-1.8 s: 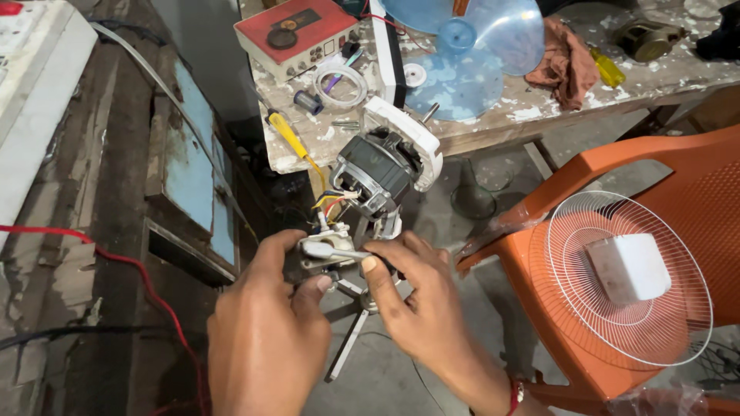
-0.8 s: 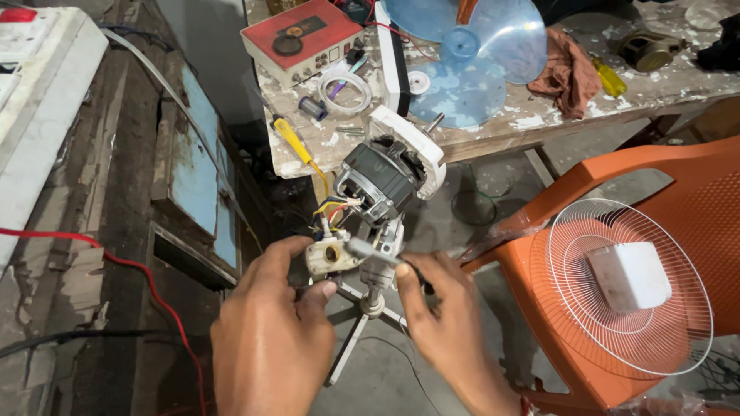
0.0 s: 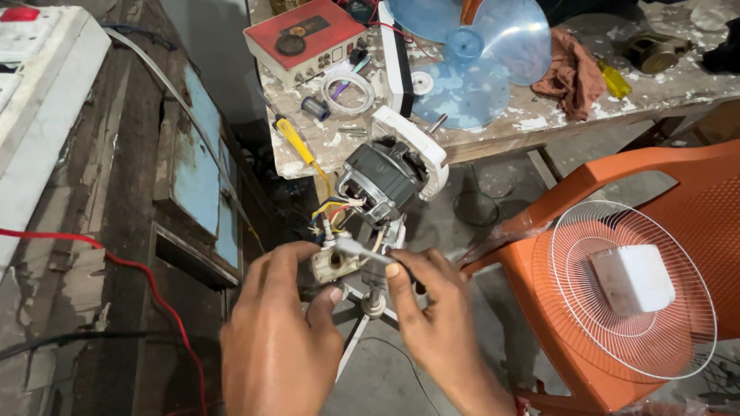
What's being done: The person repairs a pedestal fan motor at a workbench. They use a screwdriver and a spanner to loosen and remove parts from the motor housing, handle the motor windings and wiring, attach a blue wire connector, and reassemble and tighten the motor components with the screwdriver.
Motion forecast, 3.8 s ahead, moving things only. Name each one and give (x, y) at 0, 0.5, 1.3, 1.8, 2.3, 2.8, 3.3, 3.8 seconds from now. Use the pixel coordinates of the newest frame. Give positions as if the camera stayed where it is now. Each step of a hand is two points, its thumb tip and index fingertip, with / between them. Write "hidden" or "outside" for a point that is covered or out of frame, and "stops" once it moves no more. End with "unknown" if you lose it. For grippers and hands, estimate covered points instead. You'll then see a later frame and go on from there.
grey toothbrush: (383, 259) (366, 254) (367, 265) (371, 263) (360, 252) (351, 253) (345, 229) (345, 222)
white plastic fan gearbox with round gear: (335, 263) (340, 272) (330, 274) (325, 272) (328, 262) (321, 255) (319, 236) (319, 236)
left hand: (334, 293)/(310, 246) (333, 308)/(318, 265) (323, 306)/(278, 219) (320, 302)/(296, 222) (334, 289)/(303, 228) (321, 281)/(283, 234) (322, 266)/(280, 220) (328, 266)/(293, 228)
right hand: (390, 271)/(394, 257) (380, 263)/(384, 245) (381, 272)/(381, 258) (383, 273)/(385, 262) (358, 271)/(357, 279) (332, 268)/(337, 241) (338, 251)/(334, 217) (345, 249)/(336, 230)

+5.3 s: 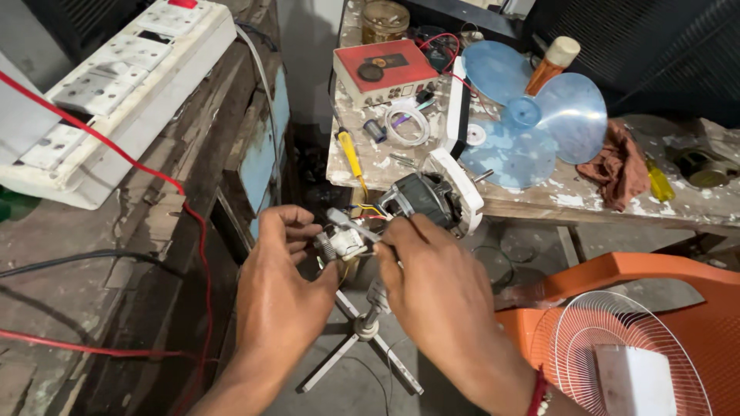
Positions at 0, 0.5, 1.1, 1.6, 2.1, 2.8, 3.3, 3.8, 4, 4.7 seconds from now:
grey toothbrush: (370, 236) (370, 240) (381, 256) (384, 246) (385, 245) (389, 244) (389, 247) (386, 261) (381, 269) (388, 274)
white plastic fan gearbox with round gear: (345, 243) (344, 245) (343, 247) (346, 244) (342, 245) (349, 246) (353, 250) (355, 260) (354, 255) (345, 250)
left hand: (339, 263)/(304, 217) (342, 265)/(311, 224) (347, 265)/(308, 218) (346, 261)/(307, 222) (344, 256)/(306, 225) (347, 261)/(317, 230) (349, 270)/(320, 242) (353, 279)/(327, 253) (355, 278)/(325, 251) (351, 270)/(315, 248)
right hand: (383, 251)/(397, 251) (382, 254)/(395, 249) (395, 268)/(406, 264) (398, 268)/(409, 260) (397, 263)/(407, 257) (405, 262)/(413, 254) (406, 264)/(416, 254) (401, 279)/(414, 267) (393, 286)/(405, 272) (407, 294)/(413, 283)

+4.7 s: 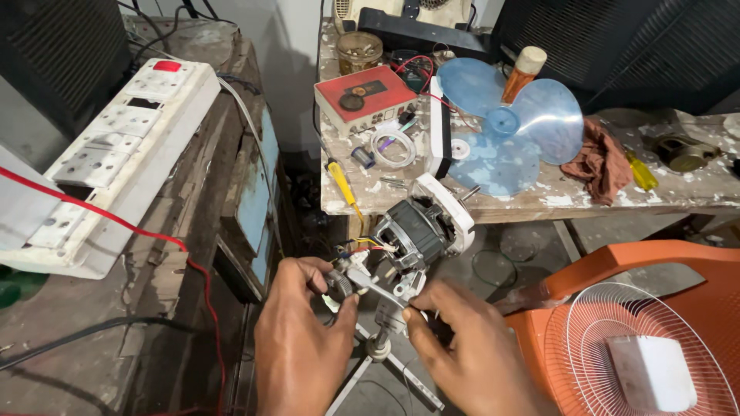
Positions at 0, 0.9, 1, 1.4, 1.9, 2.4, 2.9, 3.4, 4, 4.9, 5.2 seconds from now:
grey toothbrush: (391, 297) (386, 284) (379, 283) (367, 283) (373, 303) (379, 298) (358, 304) (368, 296) (372, 303) (359, 309) (377, 316)
white plastic fan gearbox with round gear: (346, 280) (340, 274) (333, 274) (326, 274) (336, 290) (338, 289) (329, 292) (328, 293) (329, 297) (330, 296) (335, 298)
left hand: (354, 298)/(316, 281) (328, 281)/(302, 272) (321, 278)/(301, 261) (325, 286)/(308, 269) (326, 307)/(309, 306) (328, 307)/(317, 303) (313, 298)/(300, 293) (309, 294)/(299, 294) (309, 297)/(301, 295) (310, 294)/(300, 297) (315, 297)/(304, 301)
right hand: (411, 315)/(416, 302) (402, 305)/(401, 308) (392, 303)/(390, 305) (379, 300)/(382, 298) (384, 319)/(391, 313) (393, 318)/(401, 305) (374, 323)/(383, 311) (387, 313)/(392, 302) (391, 320)/(398, 310) (377, 331)/(387, 321) (388, 335)/(400, 322)

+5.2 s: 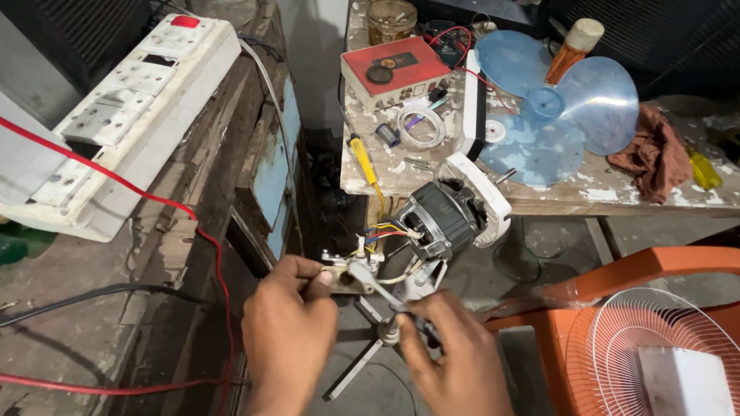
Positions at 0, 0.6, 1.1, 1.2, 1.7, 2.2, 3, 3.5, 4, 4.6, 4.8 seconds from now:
grey toothbrush: (391, 299) (396, 290) (394, 279) (380, 278) (385, 266) (384, 271) (398, 261) (389, 262) (391, 269) (394, 280) (398, 293)
white plastic fan gearbox with round gear: (348, 276) (347, 272) (351, 272) (353, 271) (355, 269) (350, 270) (339, 266) (345, 264) (349, 268) (355, 260) (359, 261)
left hand: (326, 274)/(316, 277) (324, 274)/(314, 269) (331, 271)/(319, 271) (330, 273)/(317, 270) (332, 269)/(319, 265) (325, 272)/(314, 272) (314, 270)/(304, 270) (319, 267)/(309, 264) (326, 270)/(318, 267) (335, 259)/(325, 269) (335, 263)/(329, 268)
right hand: (402, 320)/(415, 308) (408, 313)/(421, 301) (408, 305)/(419, 292) (402, 302)/(411, 289) (407, 284)/(412, 271) (407, 295)/(405, 265) (420, 285)/(418, 260) (410, 284)/(410, 261) (418, 293)/(413, 266) (409, 308)/(412, 279) (410, 321)/(416, 296)

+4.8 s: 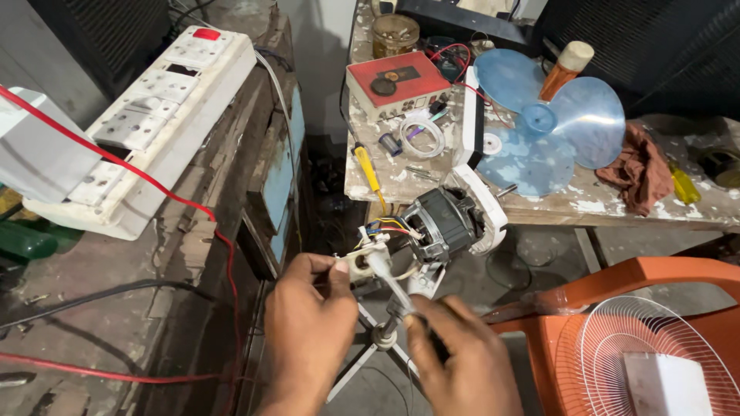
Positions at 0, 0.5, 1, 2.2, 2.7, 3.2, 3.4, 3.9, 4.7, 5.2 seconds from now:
grey toothbrush: (400, 294) (405, 278) (404, 281) (406, 290) (413, 288) (431, 287) (427, 288) (419, 313) (410, 287) (404, 308)
white plastic fan gearbox with round gear: (363, 262) (361, 262) (368, 258) (381, 258) (372, 263) (367, 257) (370, 257) (366, 253) (366, 259) (364, 262)
left hand: (340, 264)/(334, 269) (341, 255)/(333, 268) (344, 258)/(336, 262) (368, 278)/(363, 250) (353, 277)/(350, 246) (350, 274)/(347, 245) (349, 273)/(346, 245) (349, 273)/(344, 243) (352, 276)/(343, 249) (347, 267)/(340, 250)
right hand: (411, 320)/(417, 296) (416, 309)/(418, 281) (419, 308)/(420, 282) (420, 311)/(418, 293) (430, 311)/(427, 292) (443, 302)/(439, 286) (435, 302)/(430, 288) (436, 327)/(433, 304) (424, 308)/(426, 288) (407, 322)/(409, 305)

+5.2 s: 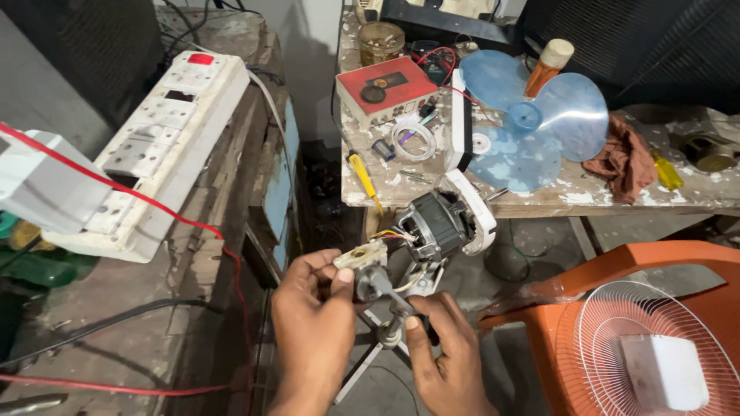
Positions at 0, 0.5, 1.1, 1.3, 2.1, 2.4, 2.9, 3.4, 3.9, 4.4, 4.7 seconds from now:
grey toothbrush: (405, 306) (406, 292) (393, 298) (406, 277) (409, 240) (387, 266) (403, 276) (408, 275) (402, 292) (408, 262) (392, 269)
white plastic fan gearbox with round gear: (363, 265) (359, 259) (356, 260) (361, 260) (371, 254) (352, 256) (353, 261) (362, 269) (355, 258) (356, 277) (354, 285)
left hand: (347, 270)/(340, 254) (338, 265)/(334, 253) (334, 266)/(332, 254) (340, 263)/(335, 254) (374, 278)/(361, 229) (367, 277)/(343, 233) (368, 287)/(341, 240) (368, 297)/(350, 247) (355, 290)/(339, 241) (356, 302)/(345, 265) (368, 309)/(340, 269)
right hand: (408, 319)/(409, 303) (413, 304)/(411, 288) (406, 311)/(408, 294) (417, 294)/(414, 280) (381, 268)/(381, 232) (403, 274)/(388, 250) (415, 291)/(415, 274) (419, 288)/(419, 274) (419, 300)/(418, 288) (384, 289)/(389, 257) (379, 284)/(378, 259)

